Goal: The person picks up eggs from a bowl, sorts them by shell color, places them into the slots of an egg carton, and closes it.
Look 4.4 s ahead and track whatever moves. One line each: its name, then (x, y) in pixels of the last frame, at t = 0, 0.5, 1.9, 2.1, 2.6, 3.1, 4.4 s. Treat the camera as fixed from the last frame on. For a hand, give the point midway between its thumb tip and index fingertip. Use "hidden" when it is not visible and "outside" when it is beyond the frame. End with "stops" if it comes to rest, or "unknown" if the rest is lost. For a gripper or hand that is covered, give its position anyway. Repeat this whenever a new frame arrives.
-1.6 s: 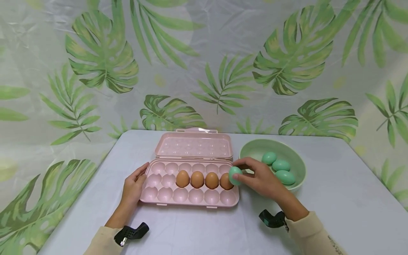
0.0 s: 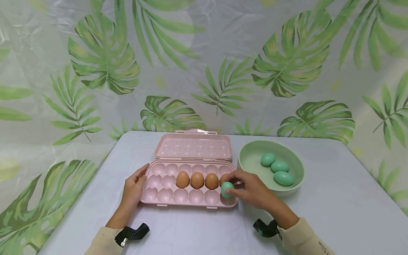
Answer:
right hand: (227, 186) (228, 187) (229, 191) (230, 189) (236, 181) (247, 176) (273, 164)

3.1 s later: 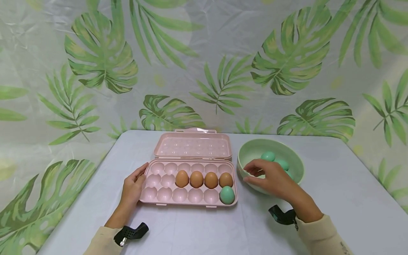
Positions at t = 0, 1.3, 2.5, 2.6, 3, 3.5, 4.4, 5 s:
green egg: (283, 177) (283, 177) (283, 177) (283, 177) (281, 177) (279, 179) (272, 181) (268, 182)
right hand: (246, 175) (273, 163) (276, 169) (277, 169) (276, 170) (273, 171) (267, 178) (263, 179)

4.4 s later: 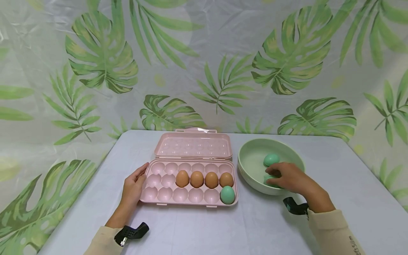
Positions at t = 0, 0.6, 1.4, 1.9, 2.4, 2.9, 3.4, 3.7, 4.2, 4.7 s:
green egg: (272, 181) (269, 182) (267, 182) (267, 182) (266, 178) (263, 171) (260, 165) (256, 164) (244, 167) (232, 171)
right hand: (267, 178) (264, 178) (262, 180) (263, 180) (263, 173) (262, 166) (260, 159) (257, 159) (247, 160) (235, 166)

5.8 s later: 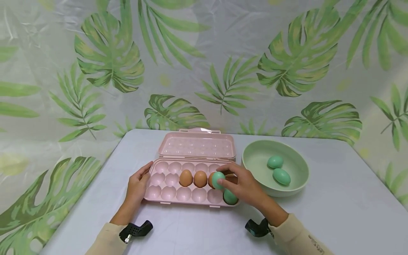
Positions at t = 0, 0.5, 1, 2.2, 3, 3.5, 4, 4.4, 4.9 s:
green egg: (219, 181) (217, 184) (216, 187) (215, 194) stops
right hand: (220, 176) (218, 179) (216, 182) (216, 189) (217, 189) (218, 187) (225, 179) (232, 174) (241, 171)

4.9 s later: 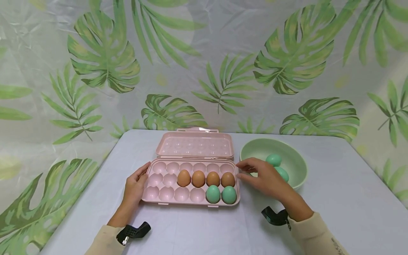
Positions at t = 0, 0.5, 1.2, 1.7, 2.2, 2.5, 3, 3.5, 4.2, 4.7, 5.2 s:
green egg: (280, 174) (280, 174) (280, 174) (280, 174) (280, 174) (280, 174) (279, 175) (278, 176) (278, 181) stops
right hand: (239, 171) (250, 164) (265, 157) (272, 157) (274, 159) (275, 161) (274, 165) (273, 167) (270, 176) (271, 180) (272, 180)

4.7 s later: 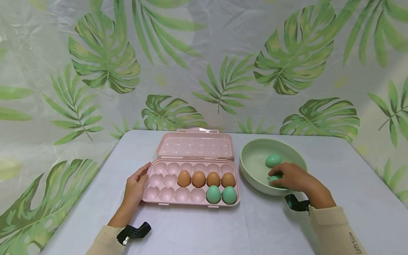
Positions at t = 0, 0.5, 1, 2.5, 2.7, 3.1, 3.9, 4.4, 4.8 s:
green egg: (277, 182) (277, 182) (276, 180) (260, 166) (258, 165) (251, 166) (233, 167) (219, 164) (211, 168)
right hand: (271, 180) (272, 180) (271, 177) (259, 161) (257, 160) (251, 160) (232, 162) (219, 160) (211, 163)

